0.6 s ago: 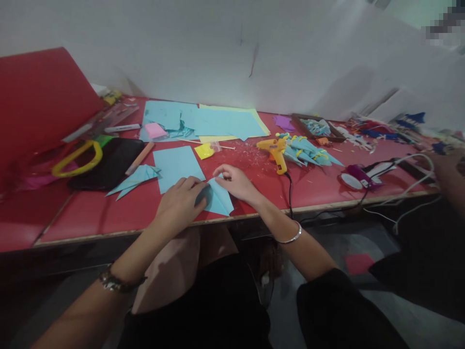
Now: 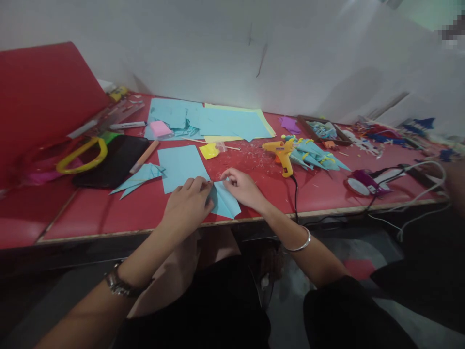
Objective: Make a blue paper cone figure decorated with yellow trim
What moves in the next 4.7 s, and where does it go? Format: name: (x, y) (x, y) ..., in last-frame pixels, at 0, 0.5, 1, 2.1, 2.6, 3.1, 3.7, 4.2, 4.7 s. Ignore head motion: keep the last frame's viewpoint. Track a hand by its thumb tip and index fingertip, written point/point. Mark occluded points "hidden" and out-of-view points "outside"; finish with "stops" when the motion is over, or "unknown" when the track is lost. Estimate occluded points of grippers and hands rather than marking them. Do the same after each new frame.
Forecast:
blue folded paper triangle: (212, 196) (213, 196) (202, 195) (205, 200) (195, 185) (203, 195) (202, 192) stops
blue rectangular paper strip: (227, 202) (227, 202) (229, 198) (259, 202) (229, 180) (164, 99) (173, 92) stops
left hand: (208, 197)/(213, 185) (208, 200)/(215, 189) (210, 207)/(218, 192) (221, 241)/(230, 199) (221, 199)/(217, 208) (171, 117)/(173, 122) (136, 155)/(114, 133) (133, 157)/(119, 138) (133, 155)/(118, 137)
right hand: (225, 182)/(221, 181) (229, 186)/(224, 184) (234, 194)/(229, 193) (259, 206)/(253, 206) (231, 195)/(223, 193) (213, 209)/(214, 185) (220, 204)/(214, 185) stops

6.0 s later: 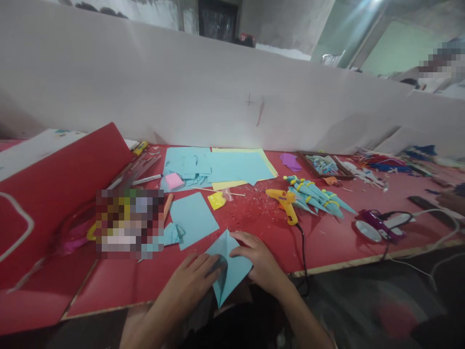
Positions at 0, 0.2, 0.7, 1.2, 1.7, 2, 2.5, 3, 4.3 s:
blue folded paper triangle: (228, 264) (229, 264) (230, 264) (228, 253) (228, 250) (227, 248) (225, 248) stops
left hand: (210, 276)/(226, 268) (211, 278)/(227, 267) (212, 278)/(230, 266) (214, 272)/(223, 266) (215, 257)/(214, 262) (212, 251)/(209, 259) (210, 250)/(207, 256) (209, 247)/(205, 253) (202, 268)/(227, 242)
right hand: (240, 262)/(228, 258) (248, 271)/(232, 264) (247, 277)/(231, 266) (244, 270)/(237, 271) (240, 254)/(244, 265) (240, 246)/(243, 257) (239, 243)/(242, 250) (239, 243)/(241, 247) (238, 239)/(240, 241)

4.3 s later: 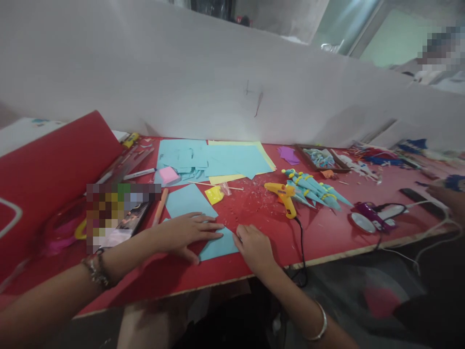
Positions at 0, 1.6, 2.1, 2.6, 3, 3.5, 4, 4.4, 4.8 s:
blue folded paper triangle: (220, 244) (223, 242) (219, 248) (217, 249) (218, 249) (220, 252) (219, 254) (220, 229) (221, 186)
left hand: (200, 265)/(225, 237) (205, 259)/(213, 226) unknown
right hand: (237, 234)/(238, 236) (239, 257)/(239, 231) (237, 255)/(233, 238) (238, 255)/(233, 239) (238, 255)/(233, 238) (243, 248)/(230, 248) (235, 265)/(220, 255) (238, 237)/(233, 236) (230, 190)/(230, 188)

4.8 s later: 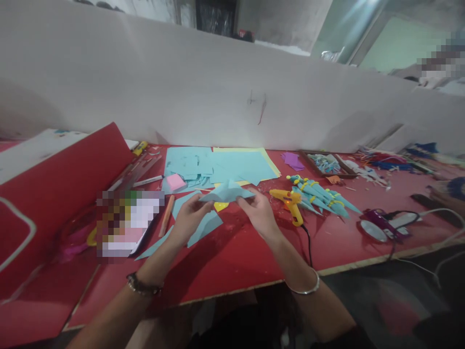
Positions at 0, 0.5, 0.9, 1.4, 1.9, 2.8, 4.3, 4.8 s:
blue folded paper triangle: (227, 193) (212, 195) (210, 194) (216, 196) (217, 200) (212, 204) stops
left hand: (215, 201)/(213, 201) (210, 197)/(209, 195) (210, 199)/(206, 191) (213, 203)/(212, 209) (217, 207)/(215, 207) (217, 205)/(214, 216) (212, 200)/(203, 223) (214, 201)/(208, 221)
right hand: (237, 197)/(237, 195) (222, 200)/(224, 199) (217, 202)/(215, 202) (218, 205)/(218, 208) (218, 204)/(216, 209) (215, 211)/(213, 212) (217, 207)/(214, 196) (218, 207)/(213, 196)

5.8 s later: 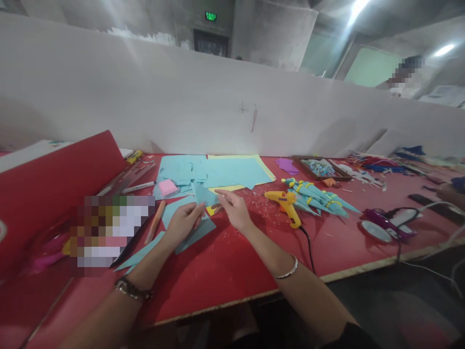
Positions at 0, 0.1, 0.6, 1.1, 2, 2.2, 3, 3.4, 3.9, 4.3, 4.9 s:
blue folded paper triangle: (206, 196) (206, 196) (201, 201) (196, 202) (209, 213) (213, 208) (209, 209) (212, 208) (212, 210) (211, 210) (210, 206)
right hand: (217, 196)/(213, 193) (217, 195)/(214, 192) (212, 200)/(215, 211) (209, 206)/(213, 217) (209, 207)/(213, 214) (217, 198)/(219, 209) (206, 221)/(204, 208) (210, 207)/(214, 210) (213, 205)/(215, 193) (212, 206)/(209, 189) (213, 210)/(205, 208)

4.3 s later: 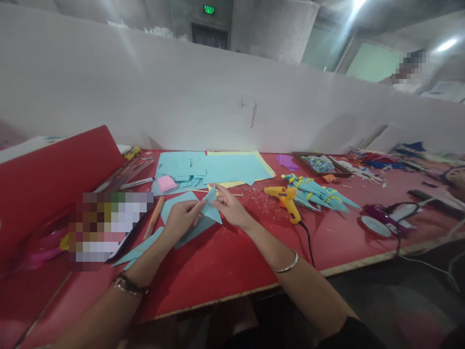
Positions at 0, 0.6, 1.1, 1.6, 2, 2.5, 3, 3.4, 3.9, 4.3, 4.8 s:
blue folded paper triangle: (210, 206) (208, 201) (211, 197) (209, 198) (209, 197) (201, 206) (200, 207) (199, 210) (207, 201) (205, 205) (206, 201)
left hand: (206, 201)/(198, 219) (201, 196)/(198, 216) (211, 205)/(209, 221) (211, 207)/(210, 221) (210, 206)/(208, 220) (204, 202)/(193, 214) (201, 198)/(193, 211) (198, 197)/(190, 210) (204, 198)/(198, 202) (204, 197)/(199, 219) (208, 202)/(206, 217)
right hand: (211, 201)/(208, 185) (212, 205)/(204, 203) (212, 199)/(217, 199) (210, 200)/(212, 195) (208, 200)/(213, 209) (205, 205)/(209, 218) (203, 209)/(209, 221) (202, 210)/(207, 221) (210, 196)/(212, 208) (207, 201)/(217, 214) (210, 197)/(208, 205)

